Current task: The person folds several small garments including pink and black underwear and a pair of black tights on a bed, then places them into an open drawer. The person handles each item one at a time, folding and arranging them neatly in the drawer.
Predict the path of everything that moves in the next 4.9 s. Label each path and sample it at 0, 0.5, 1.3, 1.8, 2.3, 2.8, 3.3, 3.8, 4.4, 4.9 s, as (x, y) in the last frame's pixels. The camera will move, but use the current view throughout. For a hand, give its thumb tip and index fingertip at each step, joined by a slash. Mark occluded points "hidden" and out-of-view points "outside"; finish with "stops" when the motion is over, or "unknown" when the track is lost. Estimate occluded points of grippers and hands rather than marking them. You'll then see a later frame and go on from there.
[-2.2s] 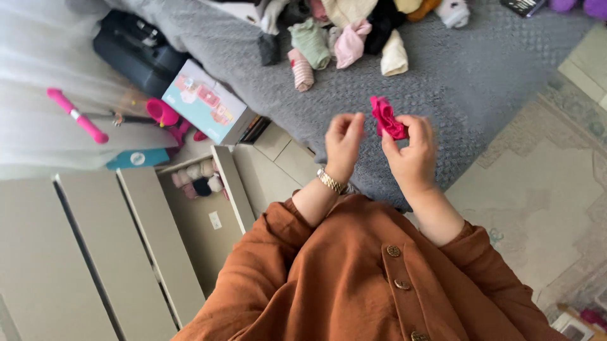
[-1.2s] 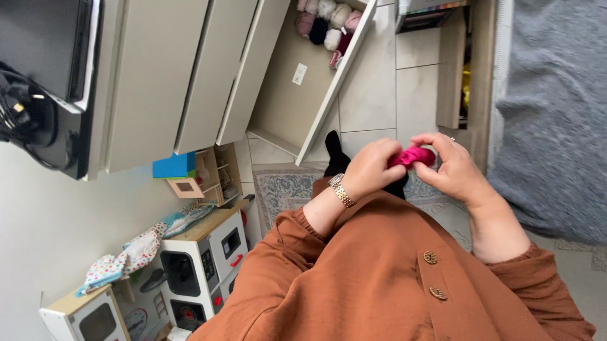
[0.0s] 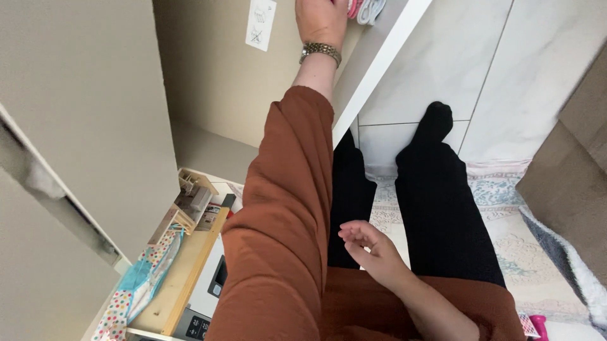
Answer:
hot pink underwear: (328, 24) outside (416, 56) (416, 56) (416, 56) (416, 56) (416, 56) (404, 52) (387, 48) (356, 53)
spotted underwear with pink trim: (355, 9) (355, 9) (355, 9) (355, 9) (355, 9) (355, 9) (355, 9) (378, 53) (395, 84) (374, 83)
left hand: outside outside outside (309, 237)/(295, 228) (389, 311)/(373, 289) outside/(404, 317) (356, 213)/(354, 206) (427, 62)/(406, 66) (410, 50)/(390, 44) (367, 62)/(350, 39)
right hand: (348, 244)/(341, 231) (337, 241)/(330, 226) (339, 249)/(332, 235) (419, 305)/(420, 275) outside outside (394, 294)/(391, 281) (381, 237)/(376, 228) (375, 236)/(368, 228) (378, 237)/(371, 228)

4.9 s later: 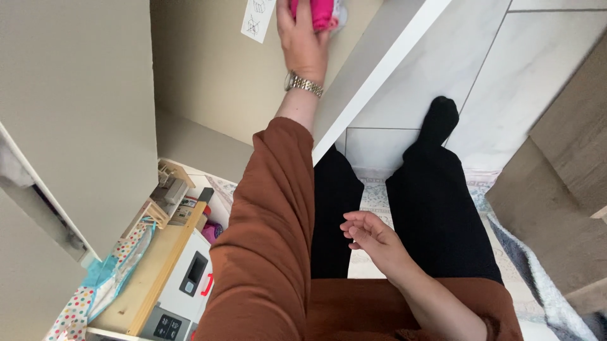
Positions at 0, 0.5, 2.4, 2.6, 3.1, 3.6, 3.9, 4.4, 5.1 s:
hot pink underwear: (317, 12) (248, 17) (273, 57) stops
spotted underwear with pink trim: (333, 21) (268, 13) (304, 45) stops
pale blue-white underwear: (340, 14) (340, 14) outside outside outside outside (369, 4) outside (363, 7)
left hand: (331, 26)/outside (267, 33)/(248, 22) outside (358, 8)/outside outside/(353, 2) outside outside outside (343, 0)/(341, 19)
right hand: (353, 229)/(344, 219) (354, 228)/(346, 218) (354, 224)/(345, 212) (357, 223)/(349, 211) (357, 219)/(349, 208) (358, 220)/(347, 207) stops

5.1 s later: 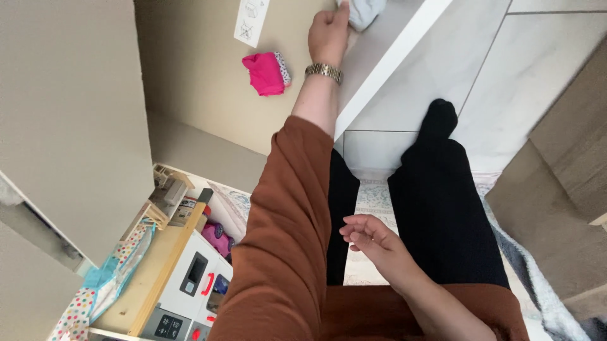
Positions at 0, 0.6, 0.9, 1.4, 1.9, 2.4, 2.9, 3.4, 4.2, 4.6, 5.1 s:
hot pink underwear: (264, 74) (283, 75) (283, 82) (283, 82) (284, 87) (351, 8) (357, 5) (360, 4) (359, 12) stops
spotted underwear with pink trim: (284, 69) (284, 69) (284, 69) (284, 69) (284, 69) (284, 69) (284, 69) (284, 69) (284, 69) (292, 81) (313, 8)
pale blue-white underwear: (364, 11) (380, 19) stops
left hand: (345, 2)/(344, 21) (277, 79)/(278, 47) (270, 80)/(274, 71) (278, 84)/(275, 62) (276, 90)/(272, 85) (334, 1)/outside outside outside (266, 67)/(264, 54) (283, 85)/(278, 75) (306, 10)/outside

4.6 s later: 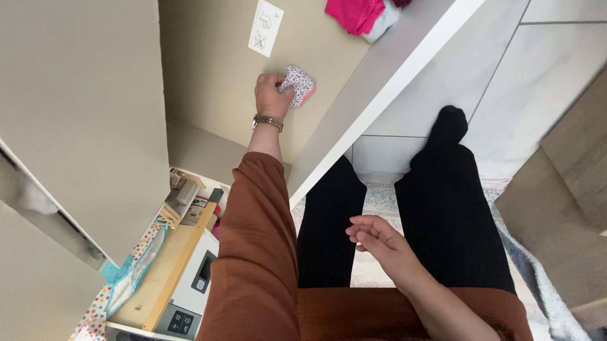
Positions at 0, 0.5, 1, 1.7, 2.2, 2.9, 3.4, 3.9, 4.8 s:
spotted underwear with pink trim: (299, 86) (319, 18) (343, 16) (336, 19) (337, 19) (337, 19) hidden hidden hidden
left hand: (290, 88)/(285, 79) (313, 17)/(307, 2) (340, 2)/outside outside (311, 16)/(302, 6) (303, 309)/(277, 288) outside outside outside
right hand: (361, 235)/(351, 222) (362, 237)/(353, 225) (362, 237)/(352, 224) (357, 240)/(349, 227) (359, 235)/(352, 222) outside/(510, 335) outside outside outside

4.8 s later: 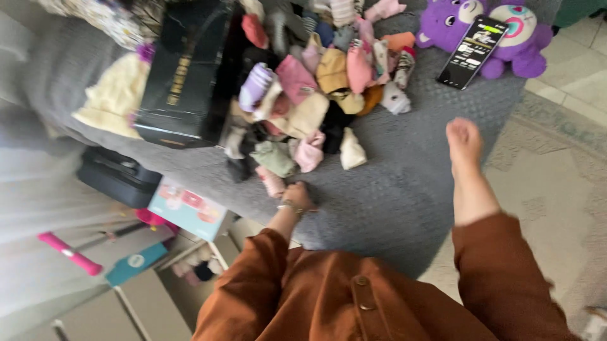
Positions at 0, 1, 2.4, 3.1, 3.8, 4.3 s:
light pink underwear with logo: (296, 80) (296, 80) (308, 82) (389, 238) (402, 205) (397, 229)
left hand: (318, 210)/(299, 189) (320, 202)/(301, 204) (315, 84)/(301, 73) (390, 233)/(386, 222) (362, 210)/(363, 200) (359, 231)/(360, 227)
right hand: (449, 123)/(455, 119) (494, 50)/(500, 51) (436, 192)/(436, 185) (399, 236)/(393, 227) (451, 211)/(445, 207) (439, 212)/(434, 204)

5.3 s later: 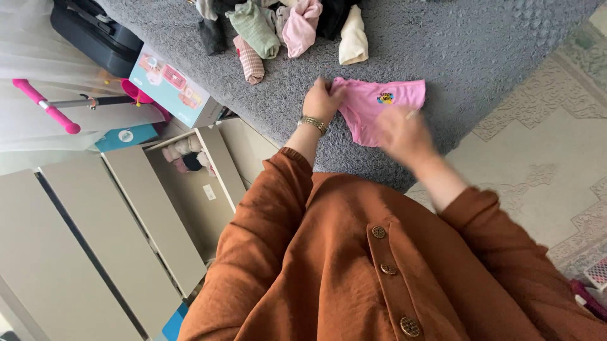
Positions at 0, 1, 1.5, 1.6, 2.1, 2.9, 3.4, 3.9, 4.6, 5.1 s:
light pink underwear with logo: (377, 107) (373, 104) (381, 103) (384, 105) (393, 106) (375, 95) (377, 98) (374, 108) (325, 109) (290, 124)
left hand: (347, 92)/(334, 88) (340, 95)/(338, 94) (351, 96)/(349, 89) (362, 100)/(358, 93) (378, 112)/(383, 104) (378, 101)/(363, 96) (372, 112)/(369, 100) (363, 123)/(344, 106) (314, 116)/(313, 115) (273, 135)/(275, 131)
right hand: (378, 134)/(380, 123) (375, 101)/(373, 91) (357, 126)/(357, 101) (377, 120)/(373, 99) (404, 105)/(415, 103) (364, 111)/(371, 100) (383, 93)/(380, 99) (381, 103)/(386, 95) (338, 107)/(342, 101) (299, 120)/(305, 115)

